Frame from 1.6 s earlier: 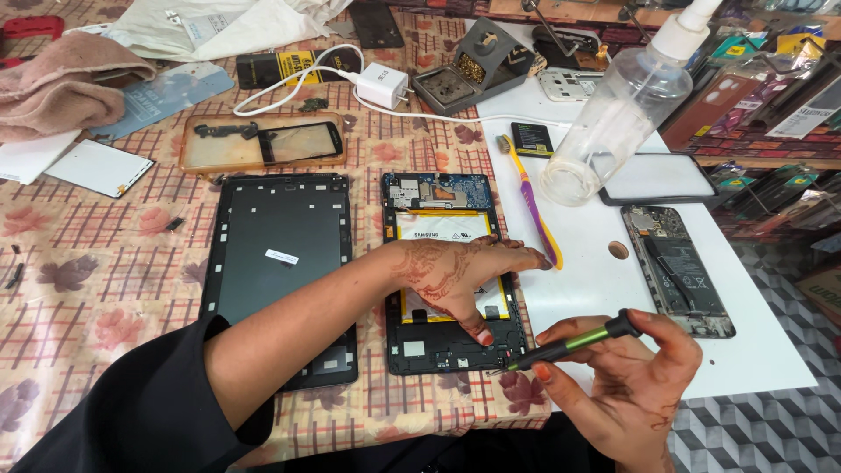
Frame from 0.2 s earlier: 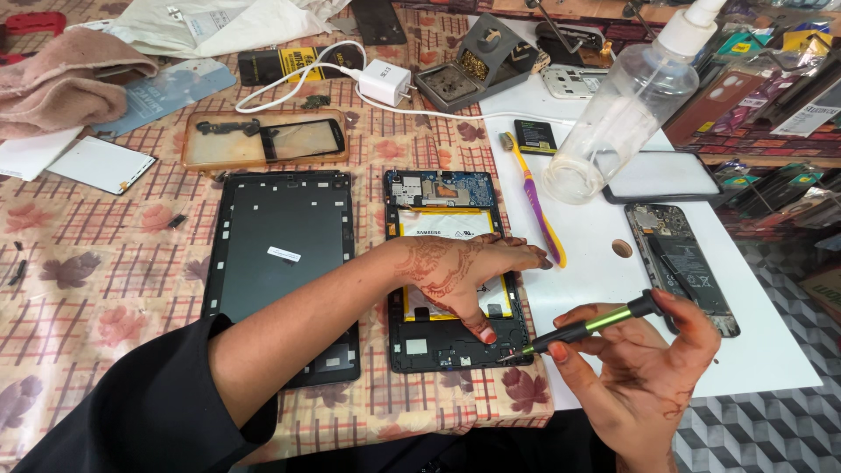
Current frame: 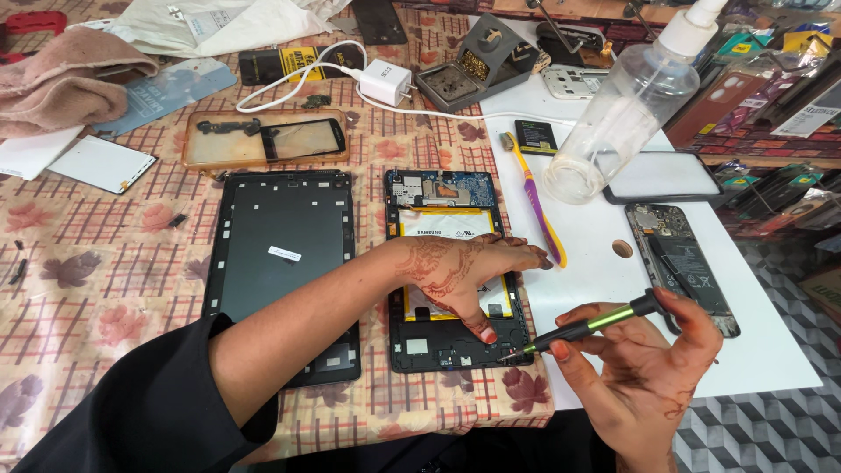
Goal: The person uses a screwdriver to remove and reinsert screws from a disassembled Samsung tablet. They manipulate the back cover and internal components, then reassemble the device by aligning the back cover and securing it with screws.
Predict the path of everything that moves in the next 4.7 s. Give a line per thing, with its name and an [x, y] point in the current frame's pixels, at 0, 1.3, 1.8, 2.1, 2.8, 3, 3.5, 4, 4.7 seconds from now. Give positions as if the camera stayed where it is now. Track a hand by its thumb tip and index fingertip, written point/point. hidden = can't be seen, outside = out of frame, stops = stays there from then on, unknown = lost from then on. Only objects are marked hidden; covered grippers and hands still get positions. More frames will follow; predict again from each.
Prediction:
green and black screwdriver: [586, 327] [571, 333] [519, 310] [546, 321] [547, 322] [539, 318] [544, 321] stops
left hand: [485, 343]/[542, 262] [487, 342]/[544, 263] [479, 337]/[521, 289] [479, 336]/[539, 263] [373, 161]/[376, 145] [372, 183]/[379, 167] [376, 177]/[378, 157] [477, 276]/[482, 268] [477, 307]/[490, 288]
right hand: [564, 349]/[662, 292] [560, 355]/[599, 293] [527, 341]/[551, 275] [529, 374]/[585, 274] [533, 362]/[584, 287] [539, 349]/[582, 294] [549, 339]/[586, 285] [541, 337]/[587, 286] [542, 365]/[586, 291]

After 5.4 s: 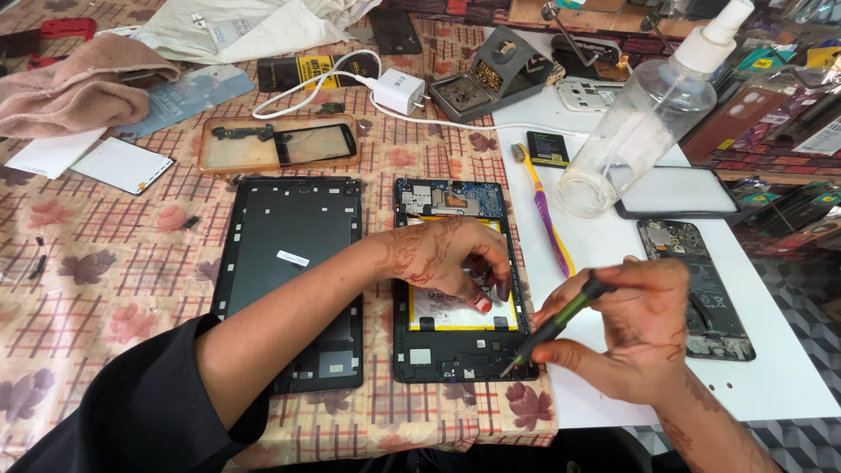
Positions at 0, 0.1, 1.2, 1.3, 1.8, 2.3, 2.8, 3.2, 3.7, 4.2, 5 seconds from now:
green and black screwdriver: [555, 323] [559, 304] [543, 308] [543, 308] [545, 305] [561, 302] [553, 306] [550, 310] [546, 311] [542, 336] [531, 316]
left hand: [484, 319]/[496, 295] [485, 320]/[500, 295] [488, 320]/[507, 292] [486, 327]/[512, 294] [470, 368]/[524, 303] [471, 351]/[523, 300] [473, 338]/[519, 301] [473, 339]/[521, 305] [472, 339]/[521, 303] [473, 338]/[520, 298] [469, 272]/[463, 192]
right hand: [543, 353]/[609, 278] [545, 332]/[621, 271] [535, 333]/[601, 267] [536, 334]/[600, 265] [537, 332]/[601, 262] [553, 321]/[633, 259] [545, 334]/[621, 266] [542, 338]/[614, 269] [536, 340]/[606, 270] [532, 360]/[596, 283] [513, 382]/[574, 280]

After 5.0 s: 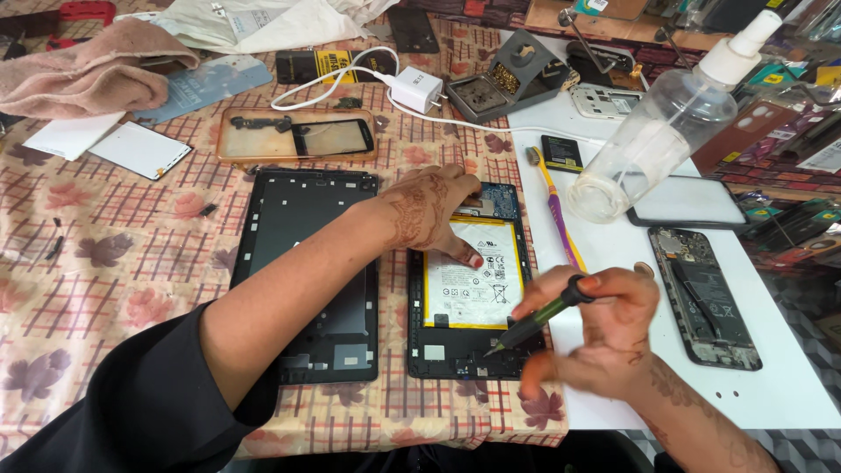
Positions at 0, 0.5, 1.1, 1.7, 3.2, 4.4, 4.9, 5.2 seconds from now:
green and black screwdriver: [539, 318] [528, 326] [536, 338] [530, 320] [554, 272] [553, 249] [553, 258] [553, 263]
grey Samsung tablet back cover: [307, 269] [307, 269] [305, 272] [334, 287] [453, 295] [469, 274] stops
left hand: [474, 273]/[471, 193] [290, 184]/[262, 149] [262, 167]/[252, 170] [299, 137]/[325, 139] [466, 172]/[466, 157] [415, 203]/[415, 184] [416, 203]/[417, 176] [416, 202]/[420, 177]
right hand: [518, 383]/[583, 284] [525, 348]/[568, 307] [501, 385]/[577, 306] [539, 349]/[575, 297] [520, 282]/[537, 231] [554, 259]/[548, 241] [499, 283]/[501, 241] [497, 281]/[499, 239]

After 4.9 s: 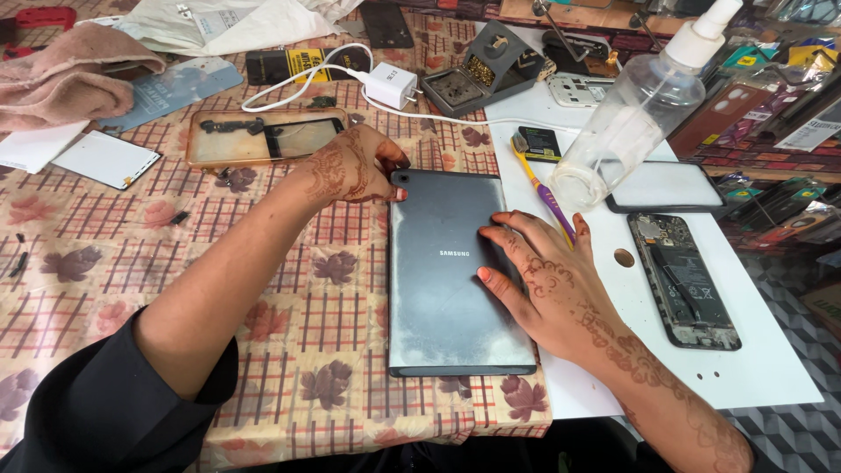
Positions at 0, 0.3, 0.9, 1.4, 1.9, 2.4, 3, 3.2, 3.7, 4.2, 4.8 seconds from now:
green and black screwdriver: [538, 248] [538, 254] [539, 266] [539, 266] hidden hidden hidden hidden hidden hidden hidden
grey Samsung tablet back cover: [456, 268] [456, 268] [458, 265] [455, 266] [454, 268] [447, 274] [445, 271] [439, 274] [433, 277] [433, 276] [454, 354]
left hand: [401, 200]/[401, 173] [401, 200]/[404, 174] [407, 201]/[401, 172] [409, 196]/[397, 166] [420, 191]/[426, 165] [479, 217]/[455, 167] [456, 180]/[416, 153] [449, 167]/[409, 174] [426, 166]/[400, 185] [433, 163]/[410, 178] [480, 215]/[456, 232]
right hand: [485, 276]/[485, 234] [483, 275]/[484, 233] [499, 251]/[503, 223] [490, 254]/[492, 226] [493, 260]/[485, 225] [514, 277]/[509, 231] [509, 276]/[504, 241] [505, 284]/[492, 247] [515, 277]/[498, 245] [533, 265]/[513, 237] [509, 238]/[511, 213]

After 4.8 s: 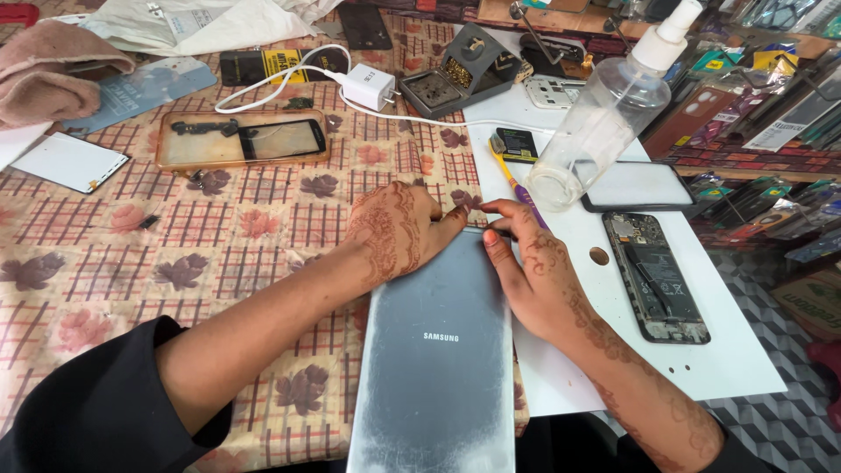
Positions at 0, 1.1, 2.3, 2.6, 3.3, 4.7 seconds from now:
grey Samsung tablet back cover: [438, 355] [444, 356] [411, 308] [410, 310] [405, 303] [401, 303]
left hand: [461, 216]/[438, 234] [456, 234]/[469, 230] [427, 203]/[382, 168] [430, 202]/[399, 167] [493, 444]/[480, 378] [381, 298]/[387, 192]
right hand: [490, 238]/[491, 214] [495, 235]/[511, 228] [507, 237]/[500, 230] [502, 245]/[498, 230] [514, 236]/[501, 227] [440, 343]/[441, 250]

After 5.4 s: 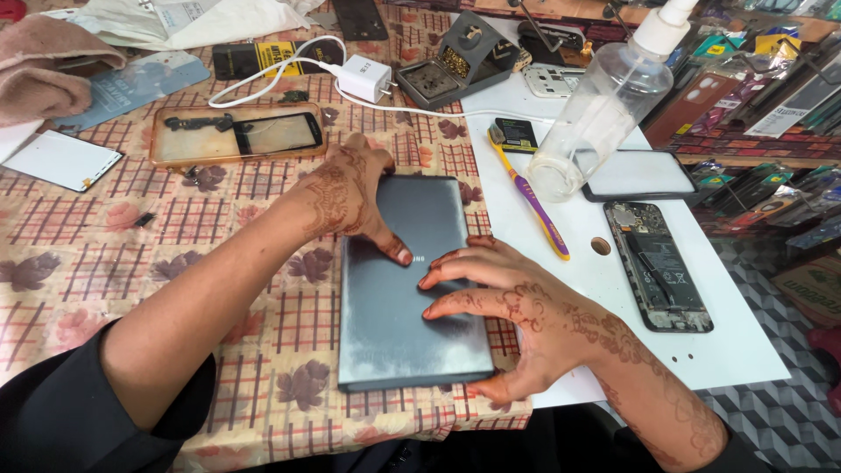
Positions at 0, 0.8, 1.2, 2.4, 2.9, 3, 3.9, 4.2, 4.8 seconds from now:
green and black screwdriver: hidden hidden hidden [549, 288] hidden hidden hidden hidden [516, 252]
grey Samsung tablet back cover: [411, 279] [424, 263] [427, 265] [446, 228] [408, 267] [381, 286] [262, 255] [271, 273] [280, 300]
opened tablet body with exposed battery: hidden hidden hidden [412, 334] [451, 228] [443, 263] [427, 272] [428, 283] [425, 292]
left hand: [400, 269]/[379, 172] [410, 255]/[384, 165] [417, 256]/[388, 166] [425, 181]/[388, 144] [404, 124]/[392, 137] [401, 133]/[394, 143] [266, 140]/[280, 139] [264, 153]/[243, 125] [286, 161]/[265, 118]
right hand: [485, 392]/[432, 320] [470, 381]/[443, 321] [469, 379]/[428, 302] [497, 311]/[531, 211] [462, 344]/[432, 263] [444, 363]/[419, 281] [438, 360]/[415, 267] [440, 367]/[414, 279] [520, 265]/[500, 218]

